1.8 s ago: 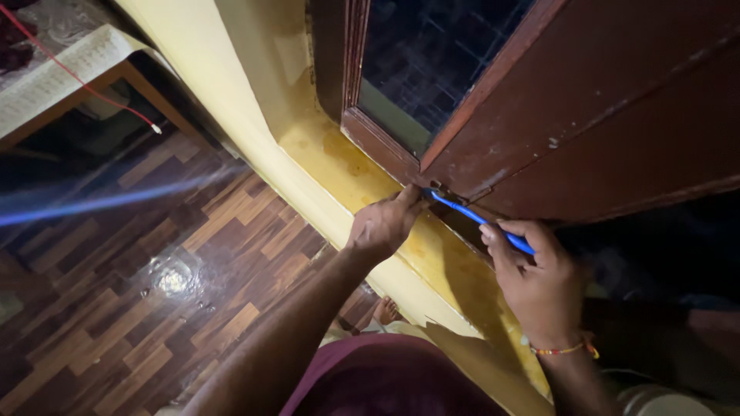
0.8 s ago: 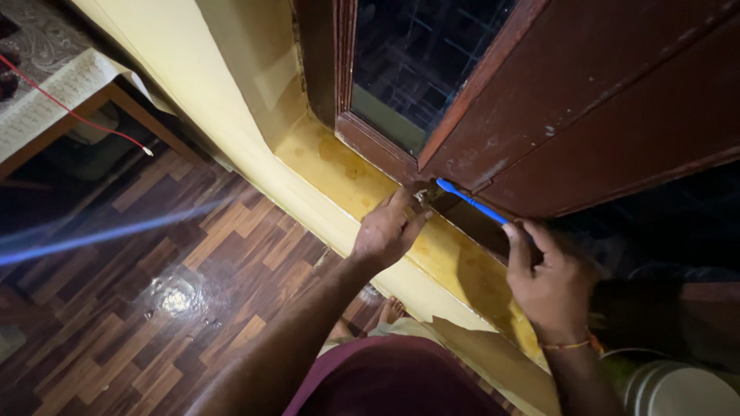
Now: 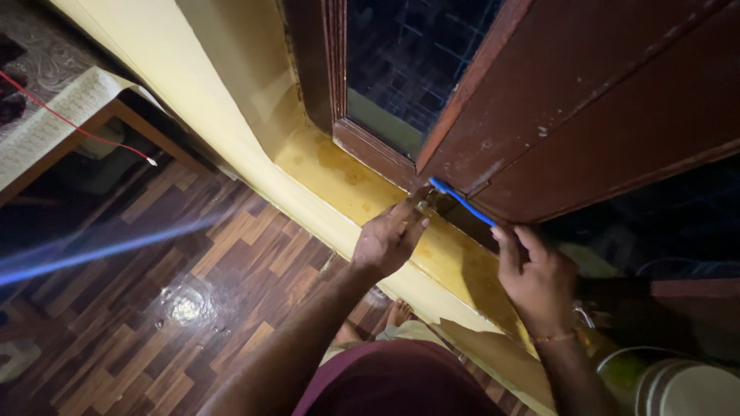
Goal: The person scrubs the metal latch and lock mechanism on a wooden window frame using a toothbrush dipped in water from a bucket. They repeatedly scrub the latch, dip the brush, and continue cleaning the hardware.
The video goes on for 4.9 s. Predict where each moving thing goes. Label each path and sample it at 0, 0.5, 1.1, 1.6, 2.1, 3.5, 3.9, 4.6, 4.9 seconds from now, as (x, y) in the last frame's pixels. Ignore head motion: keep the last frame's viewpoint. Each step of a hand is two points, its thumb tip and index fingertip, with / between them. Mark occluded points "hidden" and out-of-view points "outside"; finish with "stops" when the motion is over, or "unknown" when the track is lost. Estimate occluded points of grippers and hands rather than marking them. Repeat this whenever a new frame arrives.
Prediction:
blue toothbrush: (475, 213) (475, 214) (480, 216) (477, 229) (507, 224) (470, 199) (475, 195) (511, 161) (554, 201)
left hand: (424, 222)/(419, 187) (422, 228)/(418, 185) (423, 236)/(418, 198) (421, 235)/(422, 198) (422, 238)/(424, 200) (420, 234)/(425, 201) (419, 234)/(424, 201) (412, 229)/(418, 196) (405, 223)/(408, 196)
right hand: (497, 230)/(504, 230) (496, 232)/(503, 230) (500, 236)/(512, 230) (500, 252)/(508, 243) (519, 236)/(533, 225) (465, 201)/(471, 194) (469, 197)/(477, 192) (500, 171)/(516, 160) (569, 212)/(589, 195)

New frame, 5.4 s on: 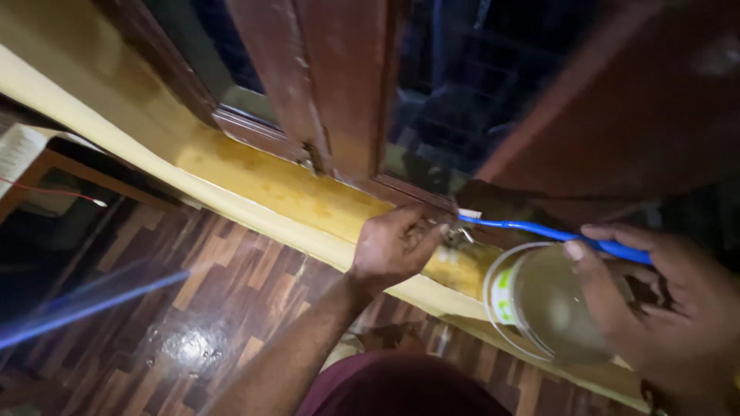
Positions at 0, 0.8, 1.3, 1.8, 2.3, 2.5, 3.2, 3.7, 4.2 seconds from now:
blue toothbrush: (553, 233) (587, 297) (596, 283) (656, 275) (439, 216) (350, 190) (320, 185) stops
left hand: (442, 229)/(437, 213) (547, 270)/(552, 250) (549, 269)/(551, 247) (513, 263)/(506, 241) (400, 234)/(393, 221) (343, 227)/(338, 211) (341, 221)/(326, 188) (344, 224)/(338, 197) (346, 230)/(345, 203)
right hand: (572, 252)/(591, 233) (587, 301)/(581, 285) (607, 303)/(601, 280) (660, 278)/(665, 266) (458, 222)/(461, 195) (358, 190)/(357, 170) (320, 173)/(330, 168) (331, 171)/(327, 169) (330, 165)/(327, 162)

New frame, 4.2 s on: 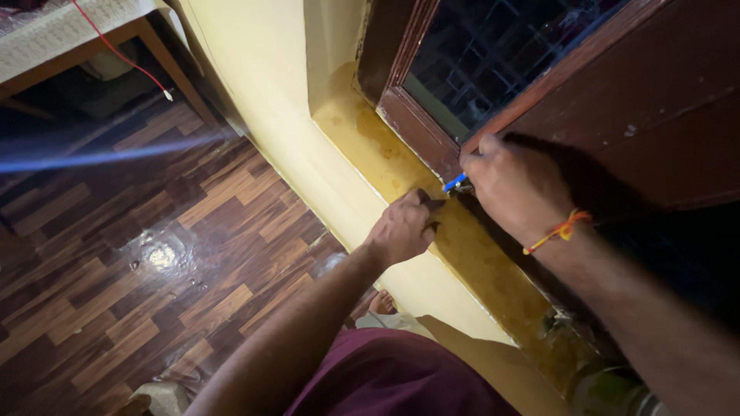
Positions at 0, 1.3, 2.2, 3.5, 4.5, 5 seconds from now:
blue toothbrush: (460, 179) (458, 179) (479, 164) (492, 157) (579, 237) (643, 336)
left hand: (432, 226)/(443, 203) (437, 225)/(439, 194) (436, 228)/(442, 187) (435, 225)/(439, 190) (436, 221)/(439, 192) (493, 252)/(497, 232)
right hand: (478, 169)/(472, 164) (463, 165)/(466, 167) (502, 157)/(506, 160) (511, 151)/(523, 159) (609, 254)/(618, 235) (677, 360)/(685, 341)

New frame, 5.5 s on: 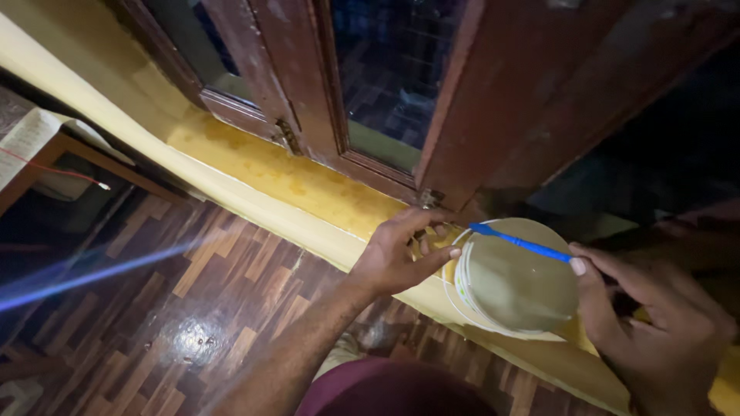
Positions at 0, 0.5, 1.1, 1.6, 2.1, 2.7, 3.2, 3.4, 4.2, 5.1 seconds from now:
blue toothbrush: (541, 251) (537, 275) (544, 268) (471, 212) (327, 195) (346, 189) (346, 185) (350, 182) (349, 173) (355, 177)
left hand: (455, 255)/(451, 217) (470, 266)/(470, 239) (464, 266)/(462, 243) (388, 229)/(393, 217) (312, 191)/(321, 191) (313, 183)/(312, 171) (318, 188)/(319, 171) (314, 185)/(311, 162) (307, 177)/(316, 169) (307, 173)/(312, 163)
right hand: (582, 257)/(591, 243) (543, 283)/(548, 270) (560, 279)/(564, 272) (508, 229)/(513, 218) (343, 206)/(347, 193) (361, 200)/(367, 191) (366, 201)/(367, 191) (369, 196)/(370, 184) (366, 191)/(361, 176) (375, 193)/(375, 180)

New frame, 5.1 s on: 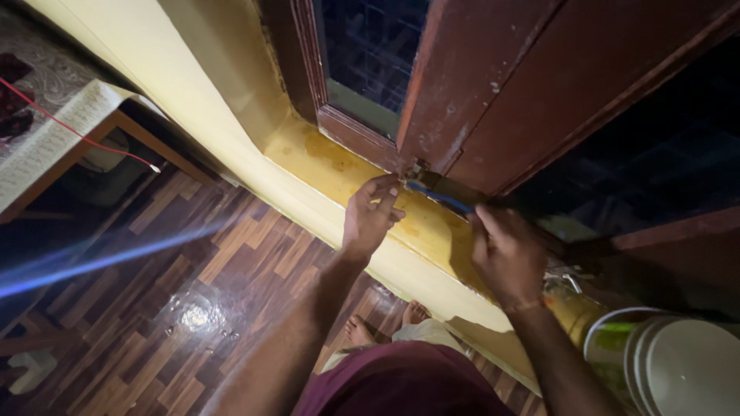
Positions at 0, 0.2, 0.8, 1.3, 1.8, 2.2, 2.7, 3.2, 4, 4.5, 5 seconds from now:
blue toothbrush: (454, 203) (454, 194) (427, 197) (433, 194) (450, 201) (453, 198) (440, 194) (465, 233) (468, 235) (473, 249) (473, 250)
left hand: (394, 190)/(396, 179) (393, 188)/(398, 177) (394, 182)/(398, 177) (400, 185)/(401, 176) (406, 190)/(402, 172) (402, 190)/(398, 178) (402, 183)/(399, 178) (395, 204)/(389, 203) (427, 252)/(430, 225) (408, 231)/(410, 200) (367, 182)/(344, 148)
right hand: (476, 224)/(478, 210) (474, 217)/(478, 206) (445, 225)/(445, 214) (456, 223)/(458, 209) (477, 228)/(478, 216) (477, 228)/(480, 218) (464, 229)/(466, 218) (477, 253)/(479, 247) (481, 254)/(486, 244) (485, 267)/(488, 256) (486, 272)/(490, 260)

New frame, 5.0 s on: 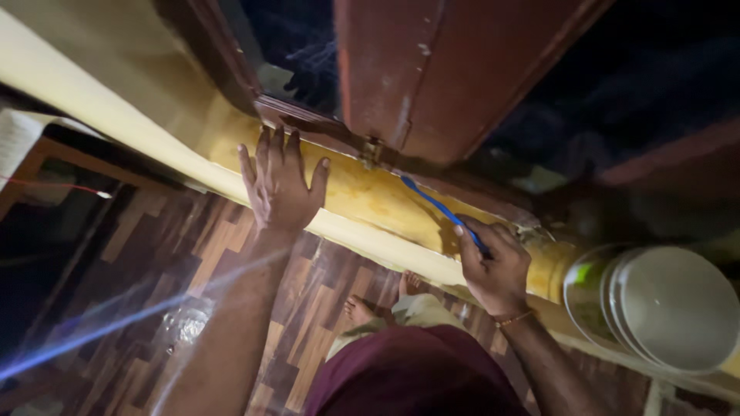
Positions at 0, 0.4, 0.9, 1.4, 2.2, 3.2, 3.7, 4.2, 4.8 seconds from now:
blue toothbrush: (446, 211) (465, 223) (565, 277) (534, 270) (519, 260) (650, 197) (652, 180) outside hidden
left hand: (324, 164)/(292, 132) (380, 179)/(353, 156) (474, 211)/(470, 195) (490, 253)/(485, 228) (459, 252)/(447, 215) unknown
right hand: (462, 231)/(465, 218) (470, 242)/(474, 219) (572, 308)/(585, 284) (532, 275)/(533, 266) (522, 271)/(521, 254) (691, 202)/(676, 194) (698, 202)/(674, 209) outside unknown

